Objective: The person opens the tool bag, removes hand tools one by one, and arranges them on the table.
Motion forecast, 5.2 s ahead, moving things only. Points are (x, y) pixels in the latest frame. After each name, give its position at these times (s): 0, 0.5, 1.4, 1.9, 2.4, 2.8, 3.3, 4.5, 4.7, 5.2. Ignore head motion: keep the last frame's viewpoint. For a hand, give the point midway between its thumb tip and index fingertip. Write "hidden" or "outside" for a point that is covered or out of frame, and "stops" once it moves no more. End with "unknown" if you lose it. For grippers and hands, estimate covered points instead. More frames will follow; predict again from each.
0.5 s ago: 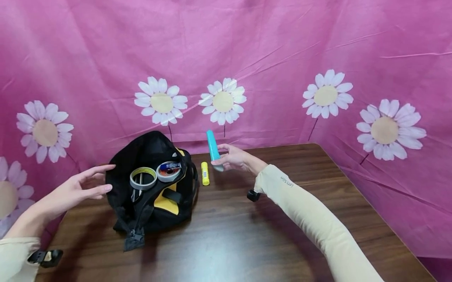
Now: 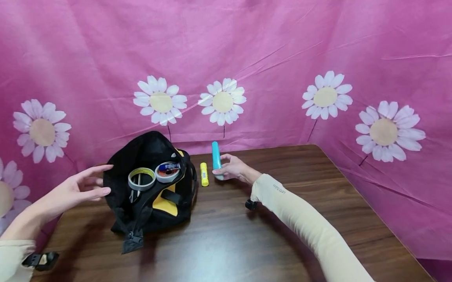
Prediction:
teal utility knife: (217, 160) (213, 165) (214, 172) (213, 172) (212, 173) (214, 173) (211, 172) stops
right hand: (219, 166) (216, 172) (218, 175) (216, 175) (216, 175) (217, 174) (219, 172) (149, 138) (138, 146) (140, 161)

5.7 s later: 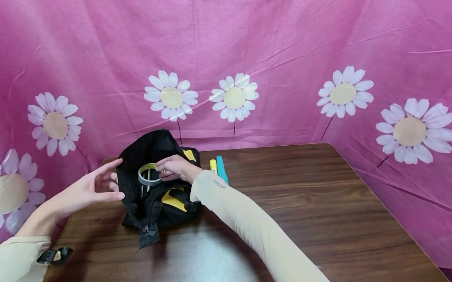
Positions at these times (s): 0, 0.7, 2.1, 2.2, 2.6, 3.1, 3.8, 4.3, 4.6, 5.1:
right hand: (157, 169) (155, 169) (151, 188) (152, 190) (152, 190) (147, 179) (149, 170) (149, 168) (150, 168) (148, 161)

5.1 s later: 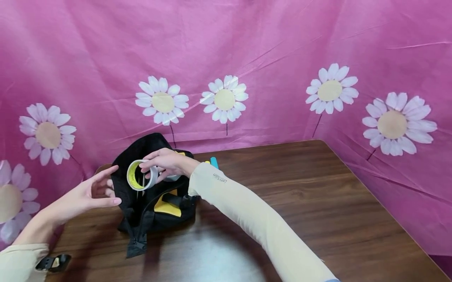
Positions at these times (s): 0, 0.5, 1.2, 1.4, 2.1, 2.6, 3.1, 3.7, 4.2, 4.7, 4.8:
white tape roll with yellow core: (142, 175) (144, 172) (174, 153) (184, 150) (217, 151) (227, 163) (229, 165) stops
right hand: (140, 165) (143, 161) (179, 141) (191, 139) (225, 143) (237, 155) (238, 158) stops

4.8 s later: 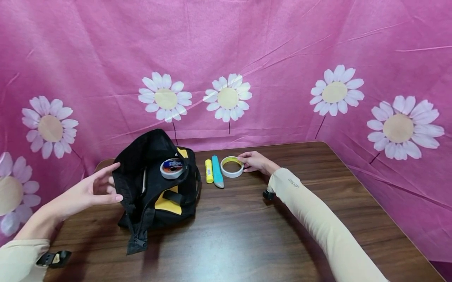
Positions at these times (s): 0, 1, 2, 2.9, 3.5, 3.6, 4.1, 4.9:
blue and white glue stick: (173, 164) (173, 164) (173, 164) (173, 164) (168, 169) (167, 170) (163, 174) (156, 183)
white tape roll with orange center: (172, 169) (172, 169) (172, 169) (172, 169) (172, 169) (172, 169) (164, 171) (155, 179)
right hand: (242, 159) (235, 141) (149, 136) (148, 158) (166, 161) (170, 160) (161, 175) (153, 182)

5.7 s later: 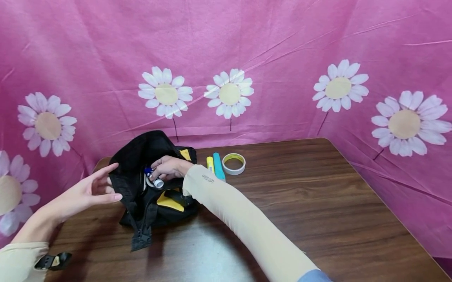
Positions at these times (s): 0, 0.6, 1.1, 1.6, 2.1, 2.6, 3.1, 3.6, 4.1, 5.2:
blue and white glue stick: (154, 178) (148, 170) (150, 161) (182, 144) (224, 134) (249, 144) (252, 157) (252, 162) stops
right hand: (152, 175) (146, 166) (147, 157) (180, 136) (227, 127) (254, 137) (256, 153) (257, 157) stops

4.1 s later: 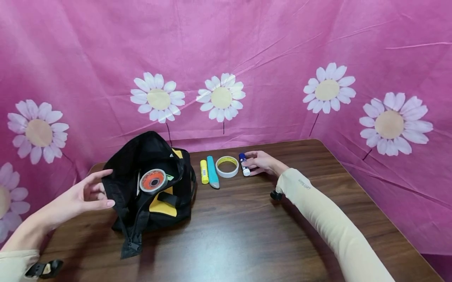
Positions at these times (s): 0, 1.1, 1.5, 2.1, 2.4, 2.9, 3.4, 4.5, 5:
right hand: (248, 160) (249, 160) (249, 160) (250, 159) (247, 152) (223, 137) (187, 133) (139, 156) (142, 163)

